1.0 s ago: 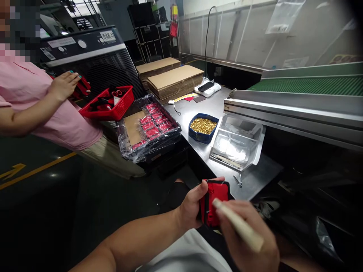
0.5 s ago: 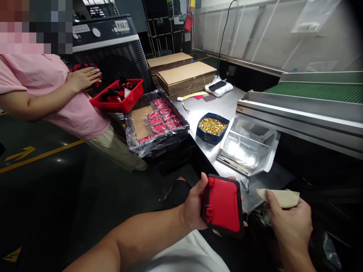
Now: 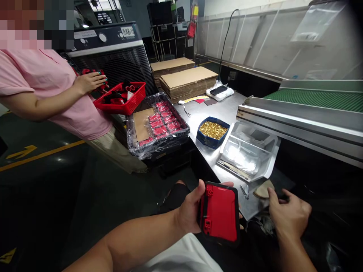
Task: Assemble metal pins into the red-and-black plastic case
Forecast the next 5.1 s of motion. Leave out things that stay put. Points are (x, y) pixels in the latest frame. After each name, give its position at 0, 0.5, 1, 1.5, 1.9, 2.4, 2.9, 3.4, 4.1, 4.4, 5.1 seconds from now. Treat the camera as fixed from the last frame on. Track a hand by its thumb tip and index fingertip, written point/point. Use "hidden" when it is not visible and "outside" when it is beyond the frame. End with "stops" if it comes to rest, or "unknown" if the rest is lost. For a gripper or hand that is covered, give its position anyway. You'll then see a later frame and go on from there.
red-and-black plastic case: (220, 212) (235, 212) (218, 207) (217, 208) (216, 211) (215, 214) (217, 216) (216, 217) (215, 223) (215, 224) (217, 219)
small metal clippers: (245, 191) (245, 191) (245, 191) (240, 194) (239, 190) (238, 193) (245, 194) (227, 199) (219, 202) (221, 204) (221, 207)
left hand: (200, 179)/(232, 187) (208, 179)/(224, 182) (188, 176)/(218, 179) (188, 174)/(223, 182) (190, 174)/(227, 185) (191, 175)/(222, 188) (194, 177)/(227, 195) (198, 179)/(223, 190) (205, 181)/(225, 197) (207, 182)/(226, 199) (207, 184)/(227, 193)
right hand: (269, 189)/(281, 190) (230, 231)/(246, 209) (247, 225)/(219, 230) (236, 188)/(238, 189) (236, 187)/(238, 189) (237, 196)/(241, 199) (241, 193)/(247, 187) (226, 207)/(225, 196) (220, 210)/(216, 204) (223, 213)/(219, 207) (220, 212)/(218, 206)

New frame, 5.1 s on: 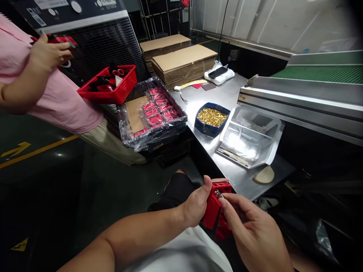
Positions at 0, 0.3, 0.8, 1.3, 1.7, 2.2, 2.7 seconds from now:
red-and-black plastic case: (217, 209) (220, 206) (210, 216) (199, 209) (190, 212) (190, 196) (183, 181)
small metal clippers: (221, 197) (240, 191) (241, 178) (236, 179) stops
left hand: (206, 175)/(227, 182) (206, 171)/(227, 180) (207, 212)/(215, 194) (194, 214)/(203, 200) (192, 186)/(196, 200) (182, 180)/(191, 182) (158, 164)/(183, 170)
right hand: (220, 204)/(218, 196) (240, 200)/(239, 195) (238, 180)/(244, 172) (226, 138)/(230, 142) (236, 134)/(237, 140) (238, 135)/(238, 140) unknown

